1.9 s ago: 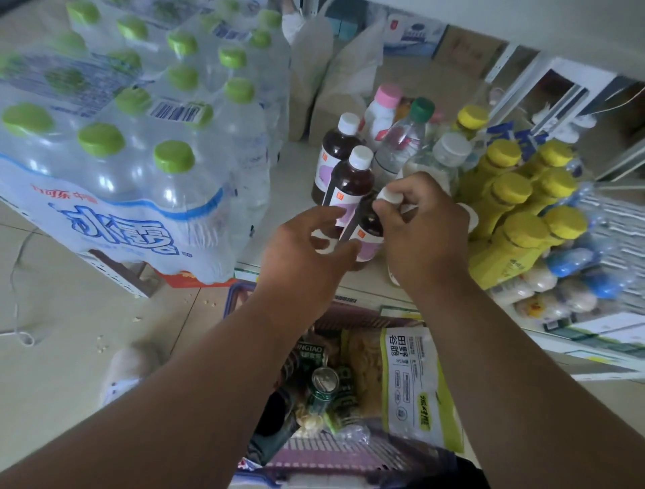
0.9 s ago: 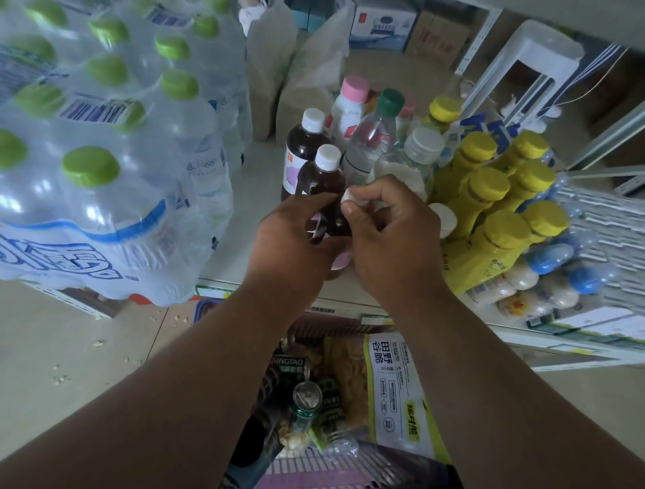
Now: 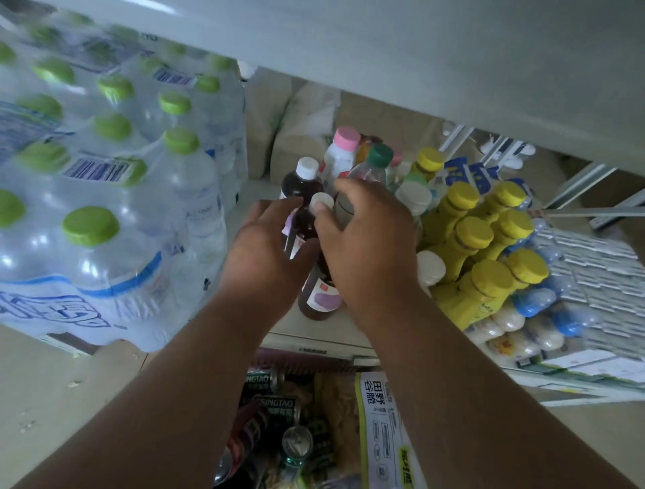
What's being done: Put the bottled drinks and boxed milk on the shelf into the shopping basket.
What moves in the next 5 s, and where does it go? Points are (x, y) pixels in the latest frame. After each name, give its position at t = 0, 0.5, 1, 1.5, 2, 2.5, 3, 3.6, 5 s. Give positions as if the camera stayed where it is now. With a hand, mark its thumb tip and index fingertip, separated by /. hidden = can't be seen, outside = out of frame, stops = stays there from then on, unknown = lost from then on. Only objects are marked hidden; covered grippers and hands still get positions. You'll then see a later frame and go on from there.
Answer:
small clear drink bottle with white cap and white label: (426, 276) (426, 276) (426, 276) (426, 276) (408, 295) (422, 280) (442, 322) (416, 424) (344, 438)
left hand: (315, 237)/(306, 199) (305, 239)/(309, 218) (300, 186)/(280, 159) (289, 181)/(298, 170) (416, 302)/(415, 265) (413, 299)/(415, 271) (446, 339)/(444, 279) (396, 481)/(383, 375) (364, 282)/(361, 260)
right hand: (324, 195)/(334, 182) (316, 200)/(323, 207) (297, 154)/(315, 137) (290, 172)/(288, 139) (426, 258)/(430, 238) (420, 268)/(425, 270) (445, 311)/(447, 278) (539, 402)/(505, 353) (433, 271)/(434, 262)

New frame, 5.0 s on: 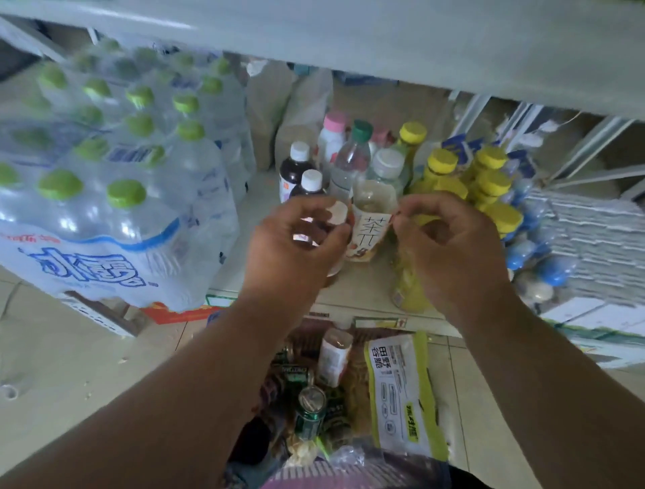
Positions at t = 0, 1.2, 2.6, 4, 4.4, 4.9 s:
Cha Pi tea bottle with white and orange label: (371, 214) (393, 290) (345, 309) (357, 373) stops
left hand: (344, 230)/(337, 210) (348, 249)/(355, 218) (357, 351)/(352, 277) (342, 144)/(345, 117) (362, 159)/(351, 143) (357, 158)/(349, 136)
right hand: (400, 216)/(400, 208) (394, 228)/(410, 210) (377, 293)/(376, 232) (400, 156)/(396, 141) (359, 136)/(369, 134) (378, 152)/(390, 139)

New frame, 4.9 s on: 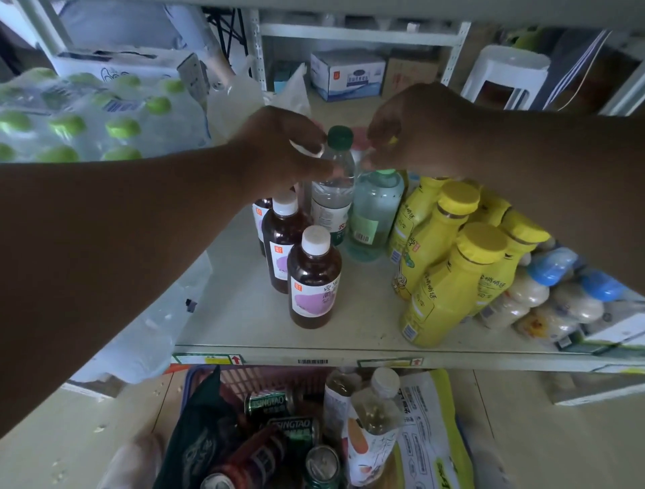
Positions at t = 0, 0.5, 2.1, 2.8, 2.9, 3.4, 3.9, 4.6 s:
left hand: (337, 172)/(324, 148) (323, 138)/(317, 106) unknown
right hand: (361, 162)/(374, 145) (371, 125)/(385, 139) (413, 156)/(430, 153) (420, 151)/(419, 147) (420, 151)/(418, 146) (492, 148)/(488, 136) (495, 151)/(489, 137) (502, 186)/(498, 166)

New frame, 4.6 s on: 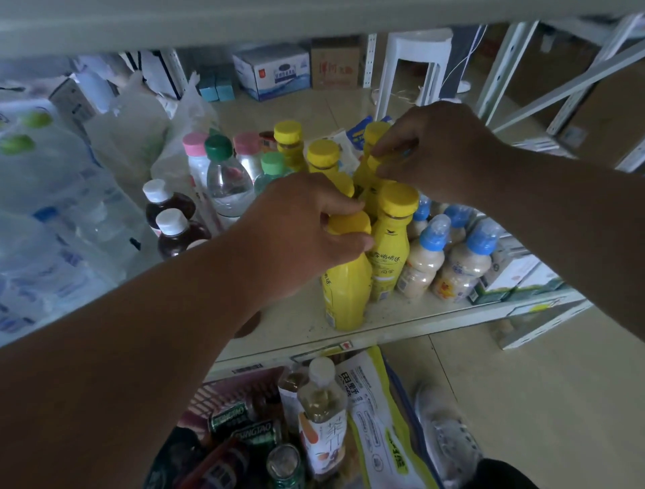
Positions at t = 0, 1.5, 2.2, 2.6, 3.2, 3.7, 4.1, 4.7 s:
left hand: (374, 238)/(364, 200) (454, 215)/(436, 205) (443, 200)/(407, 176) (424, 166)/(401, 143) (443, 148)/(421, 139) (571, 174)/(550, 160) (579, 330)/(584, 267) (612, 279)/(616, 230)
right hand: (377, 168)/(372, 149) (487, 230)/(488, 220) (463, 198)/(462, 191) (447, 172)/(456, 172) (491, 162)/(480, 167) (613, 210)/(599, 200) (631, 271)/(588, 230) (626, 258)/(594, 215)

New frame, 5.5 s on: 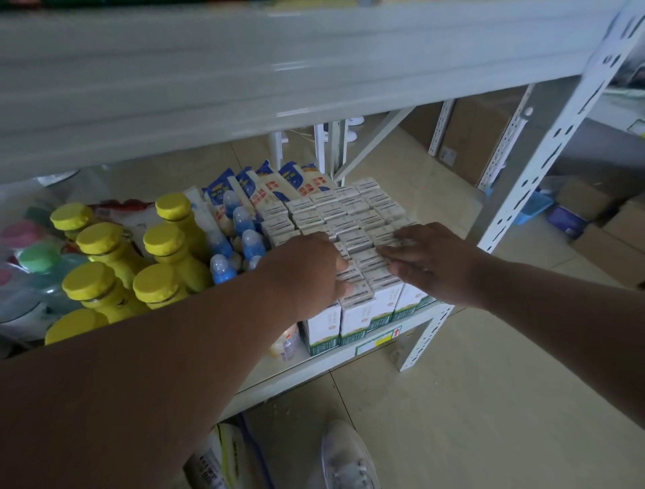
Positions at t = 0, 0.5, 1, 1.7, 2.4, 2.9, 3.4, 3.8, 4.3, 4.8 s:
left hand: (352, 281)/(345, 257) (324, 267)/(322, 238) (320, 264)/(318, 225) (322, 267)/(316, 224) (328, 229)/(300, 189) outside/(12, 364) unknown
right hand: (389, 264)/(380, 250) (366, 244)/(345, 228) (364, 239)/(349, 213) (350, 237)/(341, 211) (338, 212)/(336, 184) outside/(219, 345) unknown

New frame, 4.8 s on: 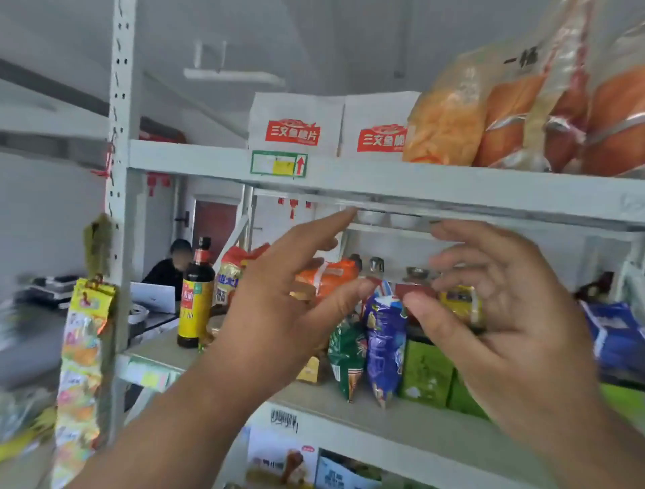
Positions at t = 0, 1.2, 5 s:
left hand: (365, 290)/(350, 214) outside outside
right hand: (414, 298)/(446, 225) outside unknown

